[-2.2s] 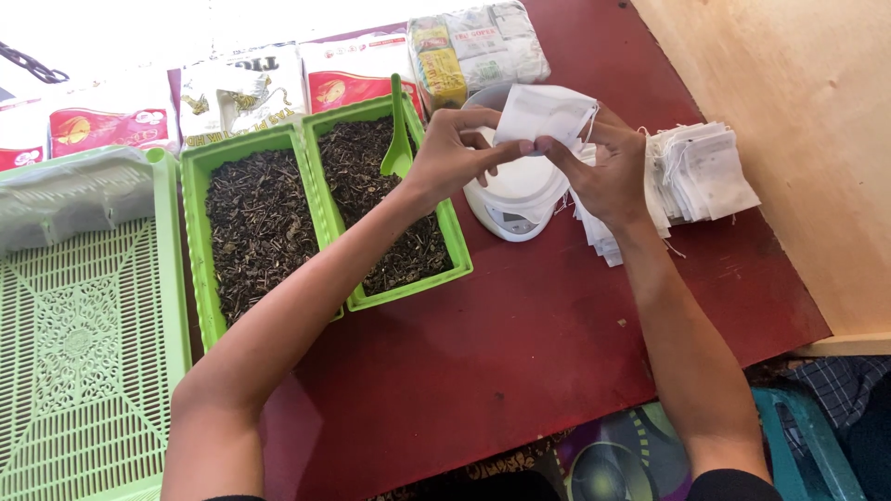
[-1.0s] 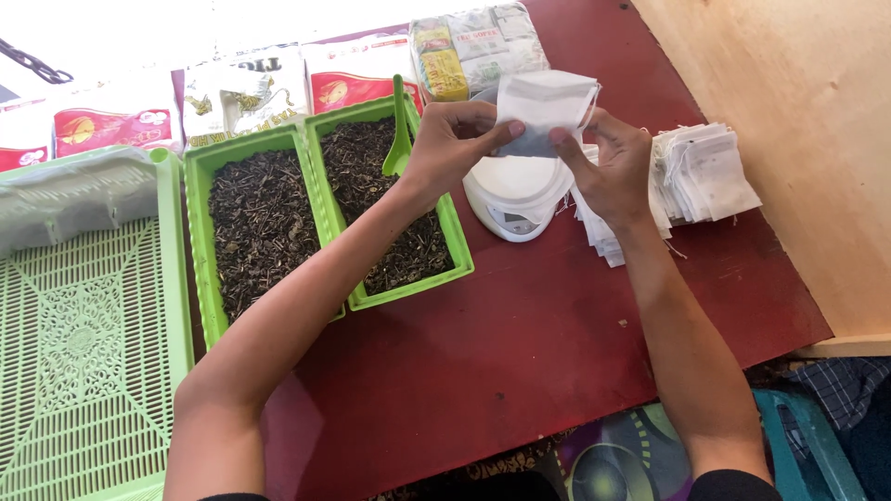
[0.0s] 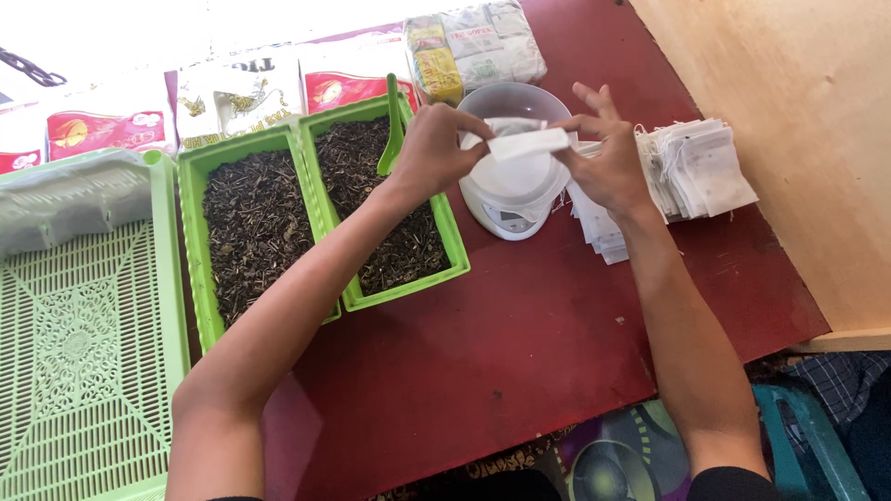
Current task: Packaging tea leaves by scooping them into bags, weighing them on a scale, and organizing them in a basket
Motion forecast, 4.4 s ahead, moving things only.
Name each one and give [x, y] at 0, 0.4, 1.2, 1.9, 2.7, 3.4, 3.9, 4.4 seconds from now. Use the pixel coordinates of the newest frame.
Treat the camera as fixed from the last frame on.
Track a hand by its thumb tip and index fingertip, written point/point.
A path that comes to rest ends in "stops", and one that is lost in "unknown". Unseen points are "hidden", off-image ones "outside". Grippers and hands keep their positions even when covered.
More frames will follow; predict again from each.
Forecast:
filled white tea bag: [526, 142] [523, 135] [524, 135] [509, 134] [504, 137] [504, 142] [510, 139] [516, 135]
left hand: [487, 143]/[499, 137] [493, 152]/[492, 154] [500, 140]/[493, 145] [490, 140]/[489, 104] [507, 165]/[499, 151] [509, 170]/[502, 125] [500, 152]/[490, 151] [497, 151]/[495, 140]
right hand: [542, 140]/[545, 129] [541, 138]/[546, 146] [543, 136]/[556, 146] [544, 138]/[557, 105] [522, 163]/[522, 148] [532, 160]/[533, 153] [531, 162]/[536, 149] [533, 150]/[543, 140]

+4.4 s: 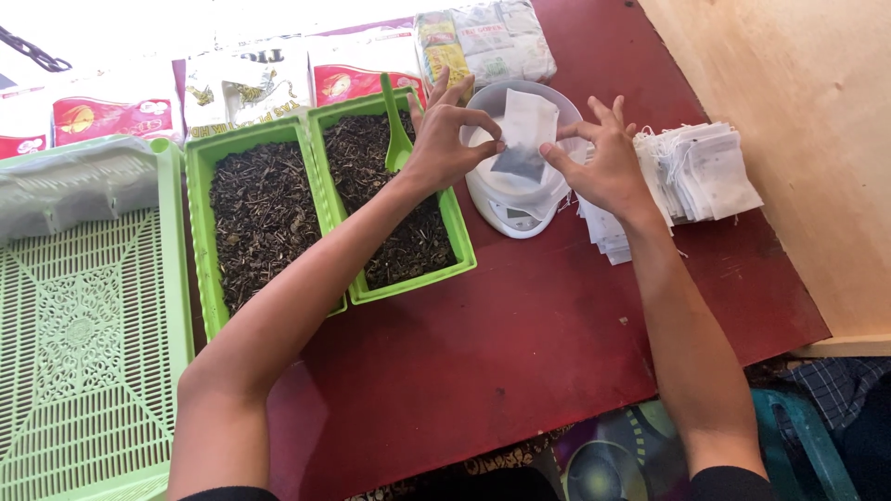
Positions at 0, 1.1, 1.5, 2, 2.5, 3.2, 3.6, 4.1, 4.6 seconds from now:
filled white tea bag: [525, 135] [531, 129] [529, 125] [512, 123] [392, 102] [119, 147] [90, 157] [120, 167] [135, 171]
left hand: [506, 150]/[504, 139] [521, 155]/[515, 146] [528, 141]/[507, 154] [511, 138]/[508, 122] [391, 121]/[384, 90] [119, 179]/[126, 149] [77, 199]/[76, 171] [113, 210]/[75, 195] [124, 212]/[95, 205]
right hand: [541, 150]/[551, 140] [534, 155]/[547, 138] [541, 129]/[550, 144] [524, 126]/[527, 128] [399, 113]/[421, 99] [116, 130]/[137, 128] [93, 136]/[106, 136] [125, 146]/[122, 134] [143, 140]/[141, 133]

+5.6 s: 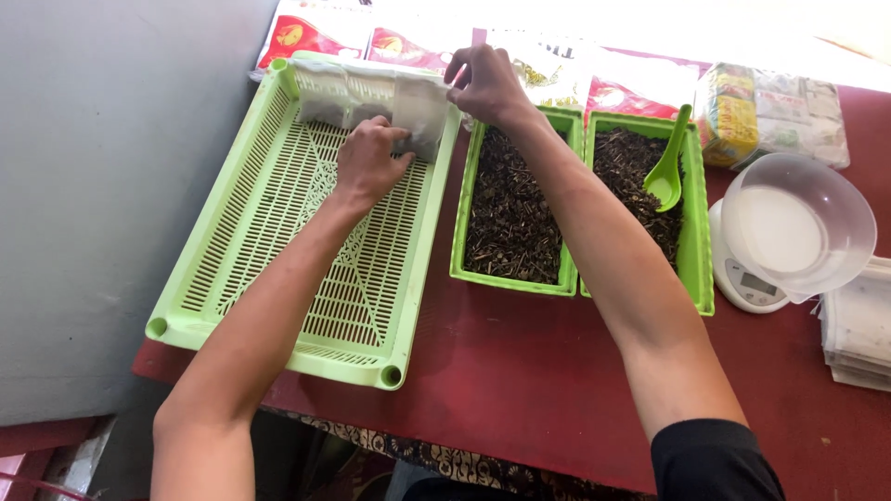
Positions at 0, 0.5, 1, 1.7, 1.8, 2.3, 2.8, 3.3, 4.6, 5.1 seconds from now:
left hand: [414, 158]/[411, 134] [421, 157]/[422, 141] [422, 157]/[425, 140] [423, 150]/[418, 140] [422, 150]/[418, 138] [408, 137]/[405, 120] [408, 142]/[405, 120] [407, 131]/[411, 116] [406, 139]/[402, 121] [405, 136]/[406, 127]
right hand: [452, 97]/[444, 87] [446, 99]/[443, 90] [450, 93]/[439, 87] [444, 96]/[438, 90] [446, 96]/[437, 90] [426, 103]/[446, 55] [429, 121]/[438, 53] [433, 104]/[441, 53] [429, 121]/[436, 115] [433, 138]/[437, 121]

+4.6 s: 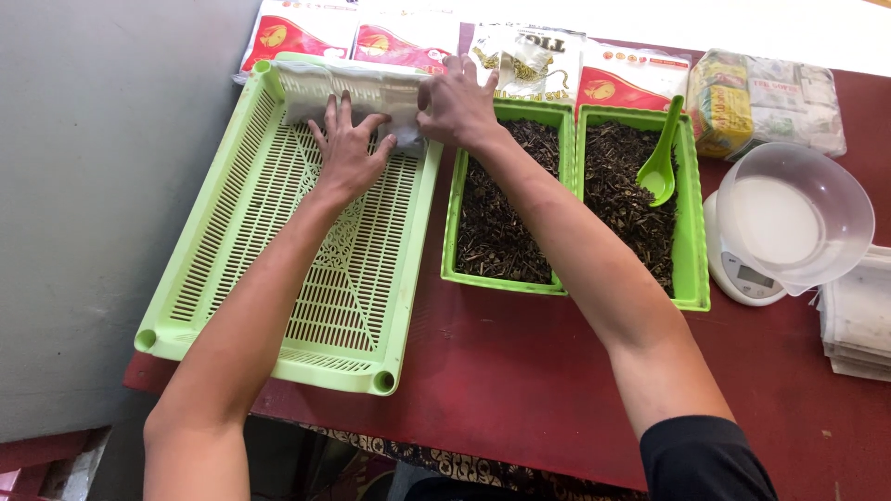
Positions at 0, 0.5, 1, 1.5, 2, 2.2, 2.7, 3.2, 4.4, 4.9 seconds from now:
left hand: [395, 139]/[391, 121] [392, 137]/[394, 127] [537, 145]/[537, 142] [810, 189]/[766, 203] [887, 249]/[884, 238] [889, 245]/outside outside [880, 270]/[888, 265] outside [844, 180]/[790, 179]
right hand: [419, 120]/[425, 114] [421, 138]/[425, 120] [627, 198]/[619, 170] [833, 228]/[829, 211] outside outside outside outside outside [885, 190]/outside

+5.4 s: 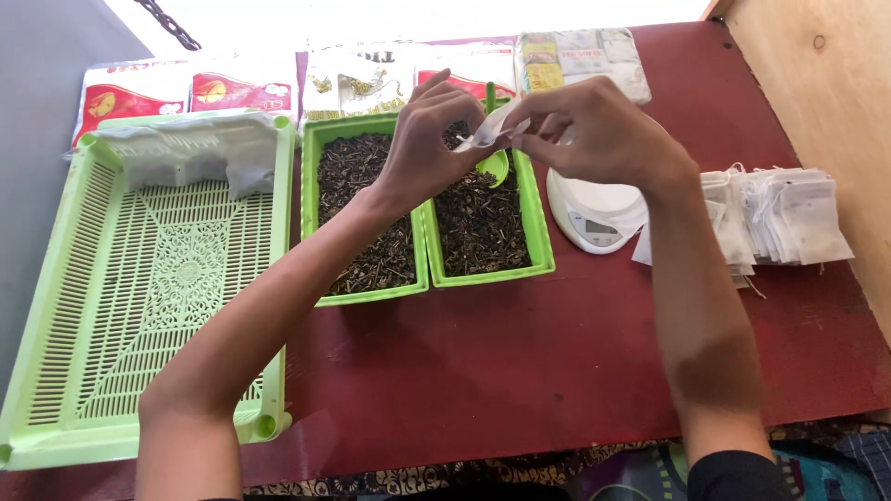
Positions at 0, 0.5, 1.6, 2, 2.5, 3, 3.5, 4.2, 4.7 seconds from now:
white drawstring tea bag: [487, 129] [474, 137] [459, 107] [462, 102] [477, 114] [482, 117] [458, 93] [462, 99] [470, 111]
left hand: [509, 145]/[485, 132] [484, 132]/[485, 103] [443, 94]/[440, 91] [437, 90]/[432, 91] [460, 111]/[455, 101] [458, 106]/[457, 92] [434, 91]/[426, 90] [444, 95]/[440, 89] [451, 103]/[448, 92]
right hand: [512, 144]/[495, 132] [504, 132]/[489, 134] [477, 157]/[496, 149] [491, 149]/[494, 147] [495, 109]/[504, 101] [500, 101]/[516, 103] [485, 136]/[488, 136] [478, 128]/[501, 88] [494, 104]/[494, 79]

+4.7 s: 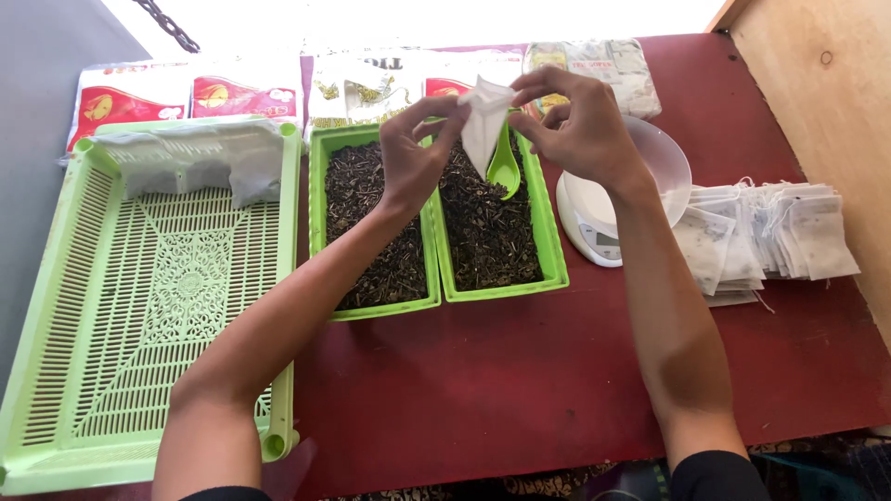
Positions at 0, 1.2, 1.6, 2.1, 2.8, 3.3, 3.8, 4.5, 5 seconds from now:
white drawstring tea bag: [484, 122] [477, 123] [480, 127] [492, 162] [487, 152] [483, 134] [469, 117] [465, 120] [461, 119]
green plastic spoon: [504, 159] [533, 128] [574, 93] [559, 93] [515, 99] [512, 80] [533, 162] [496, 148] [513, 137]
left hand: [466, 114]/[464, 103] [462, 113]/[459, 100] [476, 121]/[467, 114] [502, 143]/[493, 137] [492, 133]/[476, 128] [478, 122]/[467, 119] [456, 106]/[453, 99] [450, 104]/[447, 99] [445, 102]/[444, 92]
right hand: [512, 117]/[512, 92] [546, 94]/[547, 104] [600, 46]/[596, 66] [583, 45]/[583, 62] [526, 83]/[527, 87] [527, 80]/[530, 71] [529, 128]/[530, 120] [498, 122]/[503, 124] [519, 111]/[518, 107]

